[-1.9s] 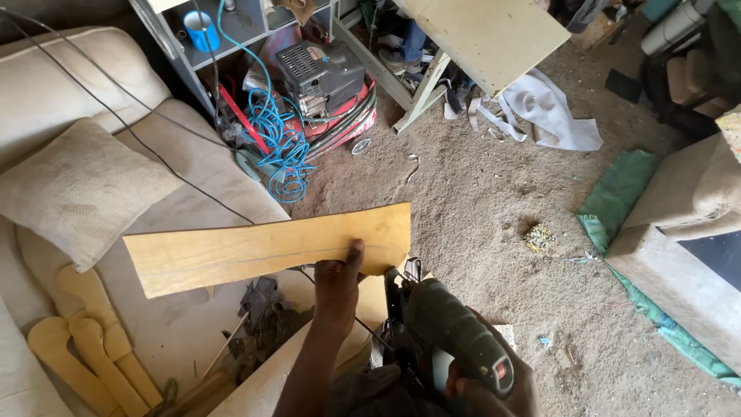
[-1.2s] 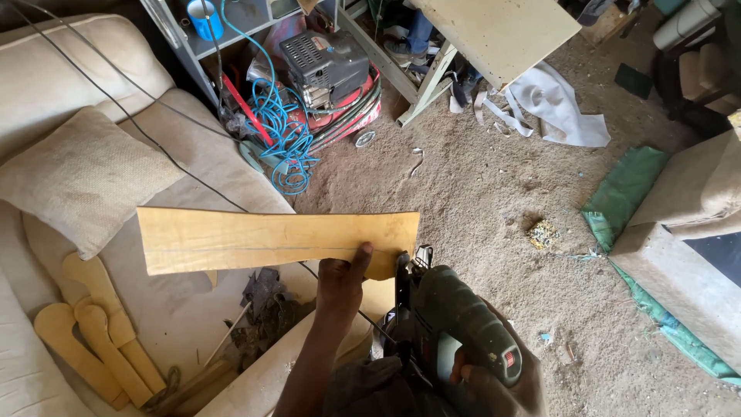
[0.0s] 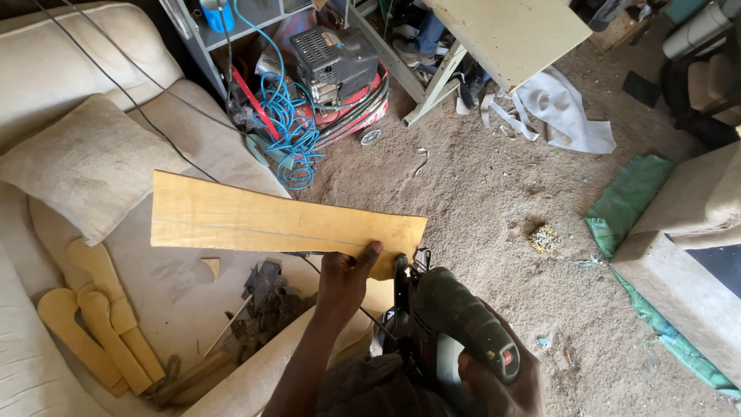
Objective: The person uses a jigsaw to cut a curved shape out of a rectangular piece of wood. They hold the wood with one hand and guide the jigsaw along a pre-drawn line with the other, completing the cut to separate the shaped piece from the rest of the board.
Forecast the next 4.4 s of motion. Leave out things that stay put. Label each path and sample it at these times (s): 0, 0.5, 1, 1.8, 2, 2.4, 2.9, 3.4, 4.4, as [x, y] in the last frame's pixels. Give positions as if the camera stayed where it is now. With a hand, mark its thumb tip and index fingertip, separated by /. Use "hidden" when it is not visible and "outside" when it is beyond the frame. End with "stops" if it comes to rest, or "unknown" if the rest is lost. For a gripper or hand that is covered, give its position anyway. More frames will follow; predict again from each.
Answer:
yellow wooden board with pencil line: [289, 227] [287, 233] [281, 242] [277, 256] [277, 258] [275, 262] [276, 262] [276, 258] [279, 240]
left hand: [380, 245]/[343, 276] [377, 245]/[343, 281] [378, 250]/[344, 285] [378, 255]/[349, 291] [377, 257]/[365, 285] [377, 259]/[357, 289] [378, 261]/[372, 280] [378, 261]/[348, 295] [380, 258]/[357, 296]
right hand: [464, 362]/[467, 306] [462, 357]/[460, 311] [464, 346]/[463, 325] [468, 341]/[474, 349] [467, 342]/[477, 346] [467, 342]/[475, 349] [468, 343]/[472, 353] [467, 344]/[472, 335] [470, 345]/[474, 306]

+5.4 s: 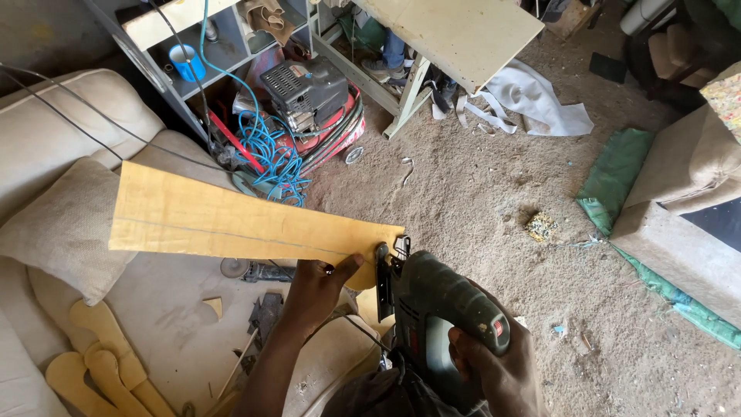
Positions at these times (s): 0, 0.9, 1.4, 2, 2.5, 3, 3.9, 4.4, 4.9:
dark green jigsaw: [439, 310] [431, 315] [426, 317] [425, 316] [425, 317] [425, 319] [421, 320] stops
left hand: [362, 261]/[316, 286] [355, 269]/[310, 289] [351, 274]/[307, 294] [350, 278]/[303, 298] [350, 281]/[309, 299] [348, 282]/[331, 303] [346, 284]/[350, 279] [345, 283]/[350, 277] [343, 286]/[336, 297]
right hand: [450, 331]/[455, 288] [444, 333]/[448, 290] [438, 334]/[440, 299] [436, 333]/[438, 302] [438, 333]/[440, 296] [438, 334]/[443, 294] [436, 338]/[441, 290] stops

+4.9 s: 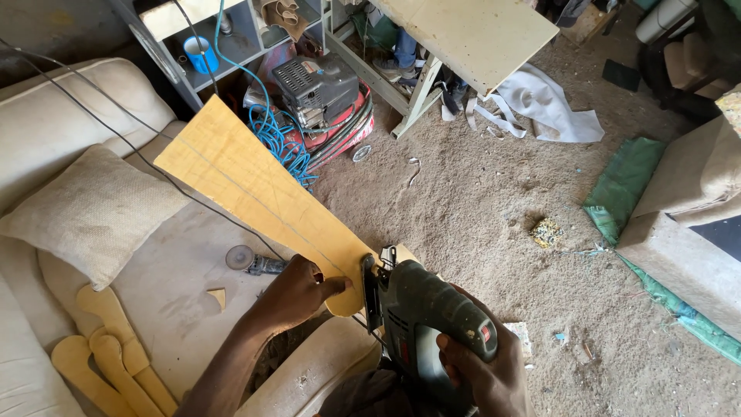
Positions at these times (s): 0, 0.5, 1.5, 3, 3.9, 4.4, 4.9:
yellow wooden board with pencil line: [272, 208] [278, 207] [303, 196] [347, 235] [283, 256] [295, 250] [335, 251]
dark green jigsaw: [425, 320] [424, 322] [428, 323] [437, 309] [463, 321] [468, 322] [470, 320]
left hand: [349, 282]/[342, 293] [347, 285]/[358, 278] [357, 285]/[356, 287] [361, 316]/[355, 319] [355, 308]/[362, 298] [355, 309]/[360, 297] [358, 326]/[362, 274]
right hand: [438, 339]/[445, 291] [438, 342]/[445, 291] [439, 345]/[450, 291] [449, 333]/[459, 284] [470, 342]/[474, 295] [470, 344]/[477, 297] [476, 344]/[489, 297]

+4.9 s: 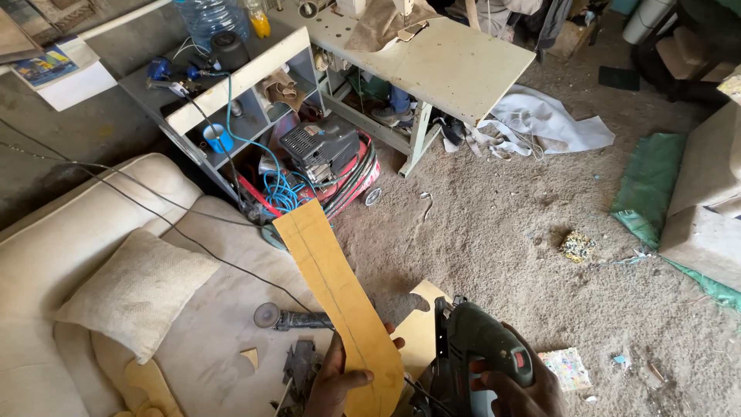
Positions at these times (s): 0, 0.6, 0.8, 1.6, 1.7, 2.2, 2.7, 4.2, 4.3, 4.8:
yellow wooden board with pencil line: [339, 301] [330, 301] [333, 297] [337, 299] [339, 295] [341, 301] [337, 300] hidden hidden [325, 334]
dark green jigsaw: [480, 352] [469, 347] stops
left hand: [369, 372]/[370, 320] [333, 355]/[367, 325] [336, 359]/[381, 336] [343, 361]/[387, 341] [344, 355]/[390, 340] [331, 336]/[386, 334] [329, 335]/[378, 326] unknown
right hand: [488, 378]/[497, 326] [476, 370]/[485, 323] [473, 369]/[473, 321] [474, 364]/[479, 319] [475, 364]/[482, 316] [475, 365]/[482, 319] [474, 365]/[479, 321] [470, 366]/[471, 317] stops

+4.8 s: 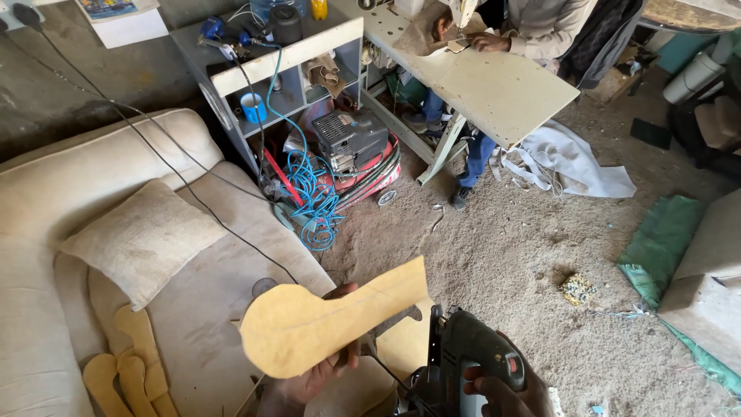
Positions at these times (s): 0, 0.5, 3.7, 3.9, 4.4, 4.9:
yellow wooden board with pencil line: [342, 317] [332, 302] [365, 202] [371, 200] [382, 201] [381, 204]
dark green jigsaw: [474, 357] [476, 360] [461, 387] [450, 388] [446, 387] [442, 387]
left hand: [309, 344]/[354, 308] [319, 312]/[345, 275] [339, 222]/[388, 188] [348, 218]/[395, 188] [356, 226]/[407, 192] [355, 231]/[407, 199]
right hand: [480, 384]/[486, 334] [486, 388]/[486, 337] [507, 409]/[494, 364] [470, 408]/[472, 361] outside/[464, 363] outside/[462, 362]

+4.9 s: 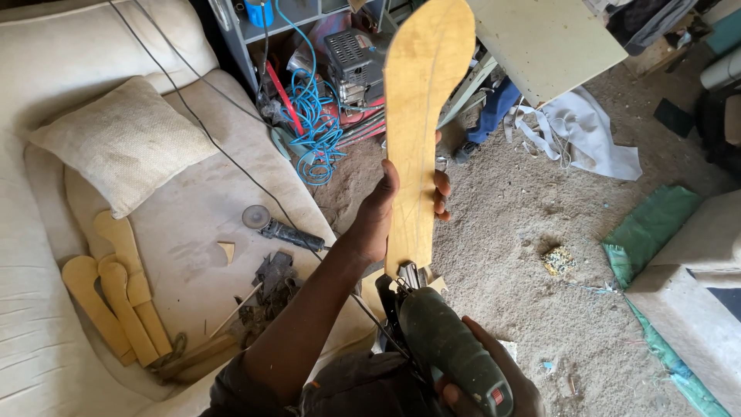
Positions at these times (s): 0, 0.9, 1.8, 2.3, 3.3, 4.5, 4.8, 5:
yellow wooden board with pencil line: [413, 141] [422, 141] [419, 142] [404, 145] [392, 153] [377, 160] stops
left hand: [382, 169]/[440, 141] [390, 171]/[451, 144] [388, 173]/[447, 145] [377, 175]/[433, 142] [368, 184]/[424, 151] [358, 194]/[413, 159] stops

